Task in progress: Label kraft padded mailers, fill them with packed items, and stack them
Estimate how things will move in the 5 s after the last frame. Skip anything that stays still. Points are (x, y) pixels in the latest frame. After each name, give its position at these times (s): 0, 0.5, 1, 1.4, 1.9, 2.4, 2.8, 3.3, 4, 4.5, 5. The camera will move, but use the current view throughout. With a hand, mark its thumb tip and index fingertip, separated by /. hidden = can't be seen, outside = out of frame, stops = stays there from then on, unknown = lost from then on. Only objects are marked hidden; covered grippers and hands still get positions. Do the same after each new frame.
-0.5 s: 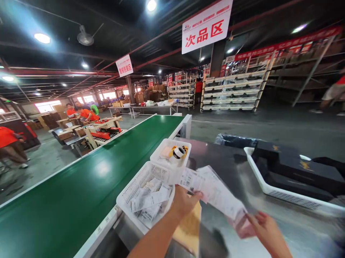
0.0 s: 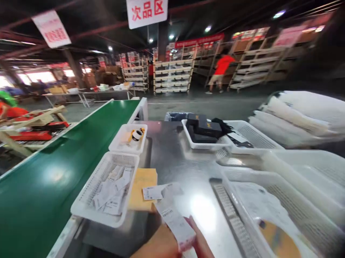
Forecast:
strip of printed shipping labels: (175, 221) (176, 214) (167, 218) (169, 218) (168, 226) (171, 234) (174, 214) (168, 216) (167, 221) (142, 211) (123, 203)
right hand: (188, 212)/(176, 223) (183, 216)/(181, 217) (179, 225)/(172, 220) (176, 218)/(177, 226) (204, 198)/(194, 195) (189, 210)/(182, 209) (190, 210)/(190, 205) (188, 211)/(186, 206) (183, 215)/(182, 209) (226, 229)/(226, 223) (207, 241)/(204, 234)

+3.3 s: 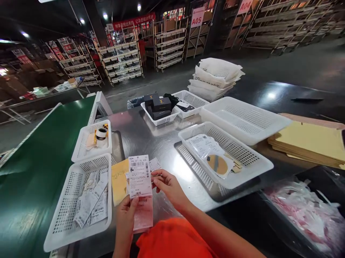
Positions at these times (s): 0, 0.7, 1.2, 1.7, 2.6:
strip of printed shipping labels: (141, 192) (142, 197) (120, 202) (101, 206) (129, 197)
right hand: (152, 179)/(152, 176) (151, 184)/(150, 180) (187, 175)/(187, 170) (180, 190)/(177, 186) (149, 200)/(150, 205)

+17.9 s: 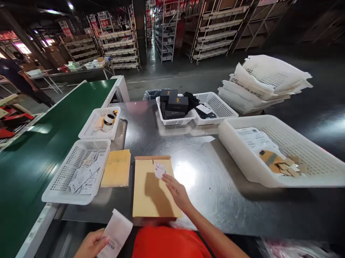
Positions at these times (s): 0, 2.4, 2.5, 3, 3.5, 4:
strip of printed shipping labels: (114, 235) hidden (115, 215) (121, 203) (136, 205) (152, 207)
small white shipping label: (160, 170) hidden hidden (204, 178) stops

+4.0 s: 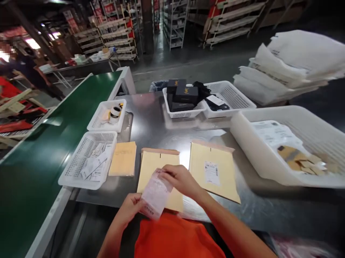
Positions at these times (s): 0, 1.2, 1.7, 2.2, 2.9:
strip of printed shipping labels: (155, 195) (82, 232) (113, 195) (133, 199) (135, 204)
left hand: (145, 199)/(148, 208) (72, 222)/(79, 232) (101, 206)/(115, 210) (131, 204)/(139, 204) (135, 205)/(140, 207)
right hand: (159, 173)/(163, 179) (92, 175)/(97, 172) (112, 178)/(121, 183) (138, 192)/(140, 175) (149, 197)/(145, 189)

